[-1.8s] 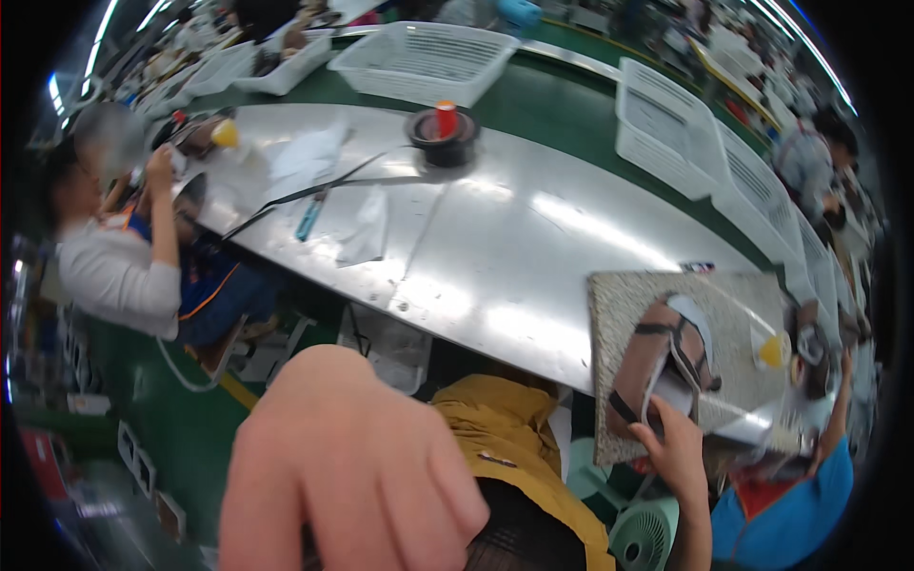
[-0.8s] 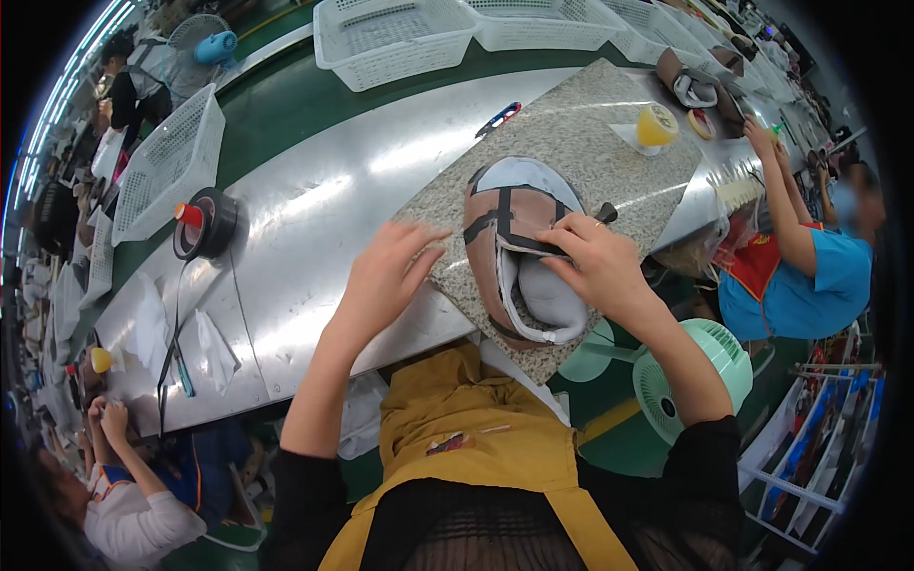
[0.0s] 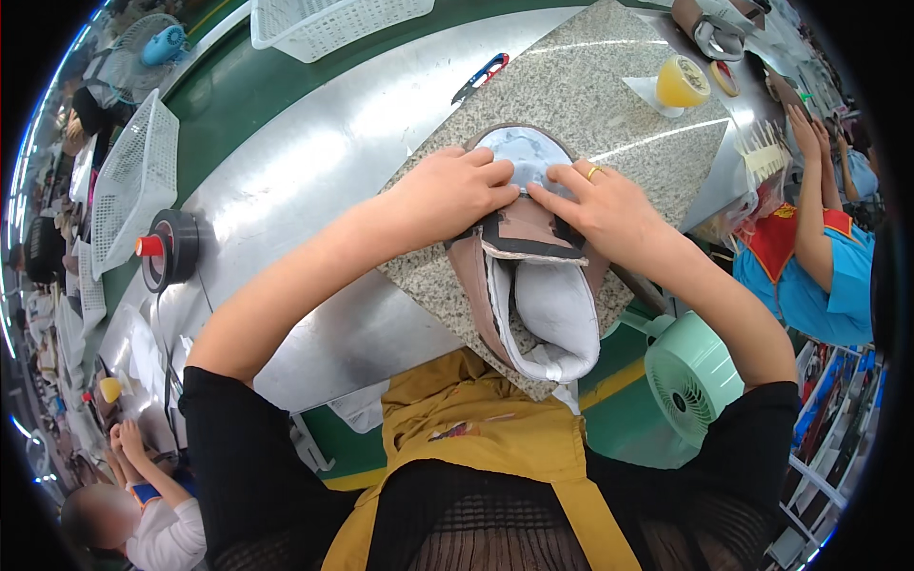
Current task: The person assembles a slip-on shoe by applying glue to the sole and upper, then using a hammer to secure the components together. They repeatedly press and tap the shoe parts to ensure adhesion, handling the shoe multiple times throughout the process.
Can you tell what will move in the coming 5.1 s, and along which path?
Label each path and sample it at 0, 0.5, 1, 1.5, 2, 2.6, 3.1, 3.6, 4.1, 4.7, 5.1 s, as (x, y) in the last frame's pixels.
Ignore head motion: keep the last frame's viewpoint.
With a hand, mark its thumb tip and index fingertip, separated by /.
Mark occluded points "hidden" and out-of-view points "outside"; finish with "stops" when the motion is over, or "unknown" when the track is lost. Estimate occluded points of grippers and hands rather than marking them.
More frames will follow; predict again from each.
brown shoe upper with fur lining: (526, 250) (527, 249) (531, 249) (530, 244) (516, 239) (513, 269) (518, 292) (519, 288) (523, 305) (532, 319) (534, 318)
left hand: (482, 202)/(509, 191) (477, 204)/(508, 192) (478, 203)/(513, 193) (474, 201)/(505, 191) (483, 153)/(459, 107) (490, 178)/(482, 158) (500, 200)/(497, 181) (482, 219)/(475, 211) (501, 260)/(494, 230) (513, 282)/(503, 240) (522, 264)/(505, 241)
right hand: (571, 212)/(541, 188) (583, 218)/(554, 193) (609, 225)/(577, 206) (603, 203)/(585, 180) (545, 153)/(542, 132) (515, 175)/(516, 144) (523, 164)/(528, 163) (560, 178)/(542, 153) (551, 242)/(543, 194) (569, 257)/(561, 201) (574, 279)/(565, 232)

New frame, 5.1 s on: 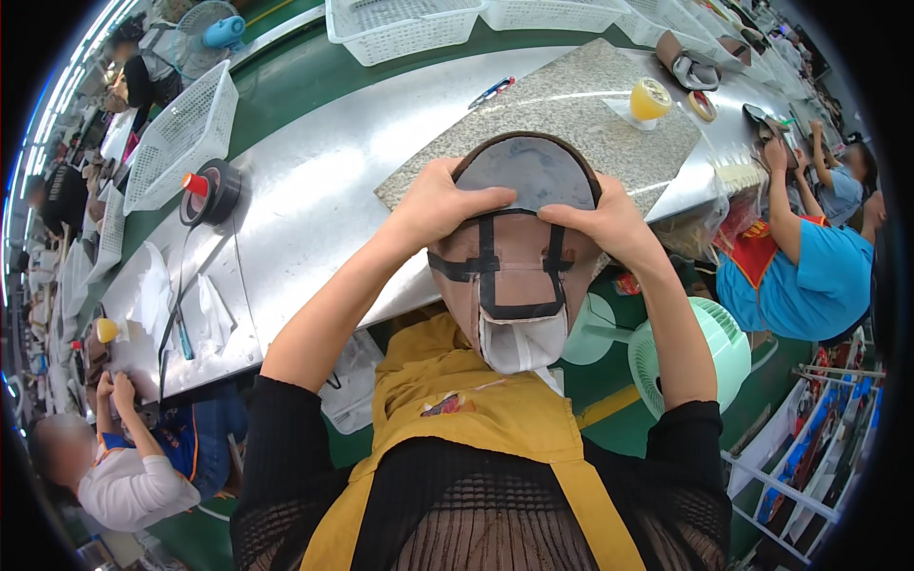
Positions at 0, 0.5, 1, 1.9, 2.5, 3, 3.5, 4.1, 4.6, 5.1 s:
brown shoe upper with fur lining: (520, 247) (523, 243) (518, 235) (501, 250) (498, 259) (514, 283) (550, 102) (498, 265) stops
left hand: (510, 195)/(499, 190) (487, 208)/(488, 208) (476, 197)/(476, 205) (459, 227)/(472, 193) (484, 229)/(474, 204) (509, 258)/(505, 224) (453, 81)/(431, 8) (444, 320)/(465, 305) (450, 329)/(472, 318) (470, 353)/(475, 321)
right hand: (549, 210)/(544, 185) (557, 206)/(556, 179) (580, 202)/(584, 217) (567, 209)/(560, 205) (562, 240)/(563, 222) (536, 224)/(537, 191) (658, 22)/outside (566, 364)/(565, 325) (541, 320)/(519, 310) (545, 315)/(524, 308)

